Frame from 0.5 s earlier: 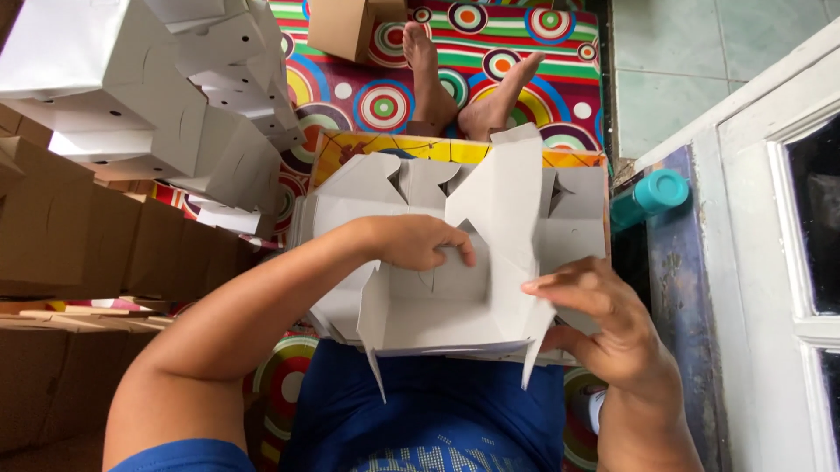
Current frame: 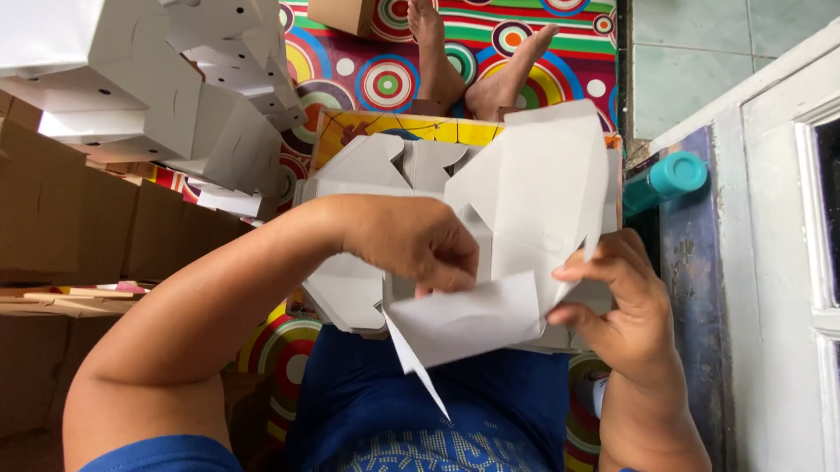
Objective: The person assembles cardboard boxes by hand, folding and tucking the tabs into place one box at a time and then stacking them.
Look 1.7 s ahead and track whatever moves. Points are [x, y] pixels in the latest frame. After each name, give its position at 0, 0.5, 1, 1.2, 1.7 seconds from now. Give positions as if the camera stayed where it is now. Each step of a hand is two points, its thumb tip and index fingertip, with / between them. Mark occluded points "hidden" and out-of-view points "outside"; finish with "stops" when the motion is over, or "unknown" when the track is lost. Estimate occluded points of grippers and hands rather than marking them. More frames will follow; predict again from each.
left hand: [470, 286]/[467, 296] [494, 278]/[487, 288] [436, 317]/[463, 260] [459, 294]/[446, 272] [473, 288]/[457, 272]
right hand: [546, 312]/[559, 270] [514, 310]/[519, 258] [494, 339]/[524, 253] [489, 337]/[516, 259] [485, 334]/[514, 270]

